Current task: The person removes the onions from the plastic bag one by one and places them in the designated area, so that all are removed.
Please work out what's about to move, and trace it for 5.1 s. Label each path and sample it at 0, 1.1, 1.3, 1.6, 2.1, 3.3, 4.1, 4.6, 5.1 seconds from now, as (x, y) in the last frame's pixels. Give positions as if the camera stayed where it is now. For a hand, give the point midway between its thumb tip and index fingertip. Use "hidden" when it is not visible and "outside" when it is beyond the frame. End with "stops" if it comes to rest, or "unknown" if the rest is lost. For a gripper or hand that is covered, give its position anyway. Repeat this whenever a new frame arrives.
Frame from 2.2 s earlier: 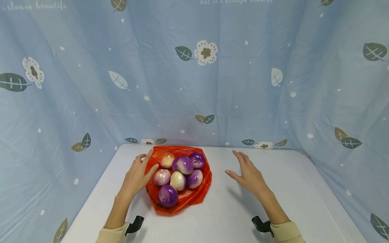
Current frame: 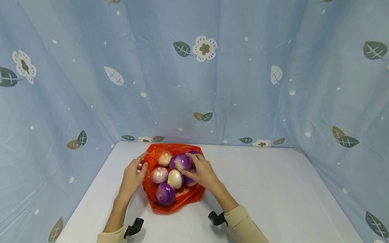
purple and white onion: (183, 163) (183, 162) (183, 162) (184, 162) (186, 161) (199, 155) (209, 155) (216, 155) (219, 157)
right hand: (182, 165) (182, 163) (182, 163) (183, 163) (185, 163) (199, 157) (209, 157) (216, 157) (219, 159)

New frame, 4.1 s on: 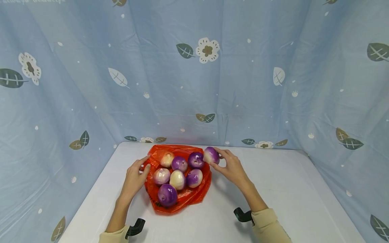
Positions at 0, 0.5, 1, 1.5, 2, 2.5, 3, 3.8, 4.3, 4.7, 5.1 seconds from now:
purple and white onion: (211, 156) (218, 156) (221, 159) (222, 161) (222, 163) (221, 162) stops
right hand: (212, 158) (218, 158) (222, 160) (223, 163) (222, 164) (221, 164) (220, 166) (222, 166) (219, 165) (212, 165) (204, 168)

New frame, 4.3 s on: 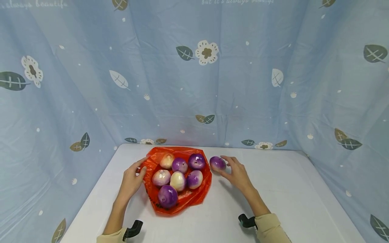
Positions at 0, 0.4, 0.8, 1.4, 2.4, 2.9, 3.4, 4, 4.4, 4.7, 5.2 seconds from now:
right hand: (219, 166) (212, 166) (204, 169) (197, 173) (193, 179) (193, 181) (193, 181) (193, 181) (193, 181) (194, 180) (195, 178)

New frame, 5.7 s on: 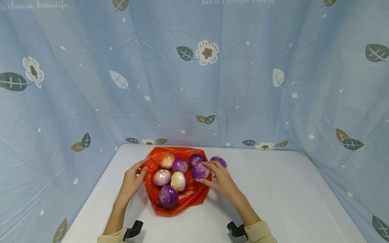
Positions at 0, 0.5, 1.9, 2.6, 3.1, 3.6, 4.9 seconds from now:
purple and white onion: (200, 172) (206, 167) (228, 162) (234, 164) stops
right hand: (200, 174) (206, 170) (229, 164) (236, 166) (238, 168) stops

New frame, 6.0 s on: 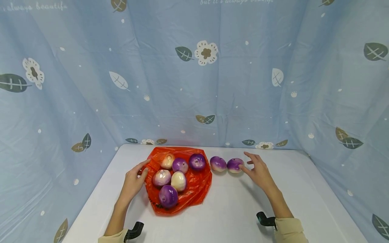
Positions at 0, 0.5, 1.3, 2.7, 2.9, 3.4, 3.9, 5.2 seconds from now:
white onion: (178, 181) (178, 181) (178, 181) (178, 181) (178, 181) (178, 181) (187, 182) (185, 184)
right hand: (242, 161) (236, 156) (219, 162) (195, 174) (192, 175) (187, 179) (186, 180) (184, 183)

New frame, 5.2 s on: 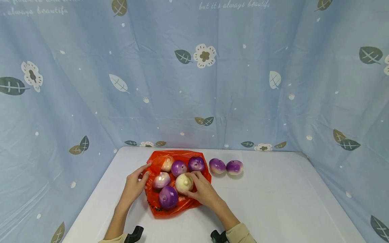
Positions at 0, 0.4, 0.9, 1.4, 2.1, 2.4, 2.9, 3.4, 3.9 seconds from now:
white onion: (184, 184) (184, 184) (185, 184) (185, 184) (186, 184) (188, 183) (191, 183) (196, 182) (206, 180)
right hand: (183, 185) (183, 186) (183, 186) (183, 186) (185, 185) (186, 185) (190, 185) (196, 184) (206, 183)

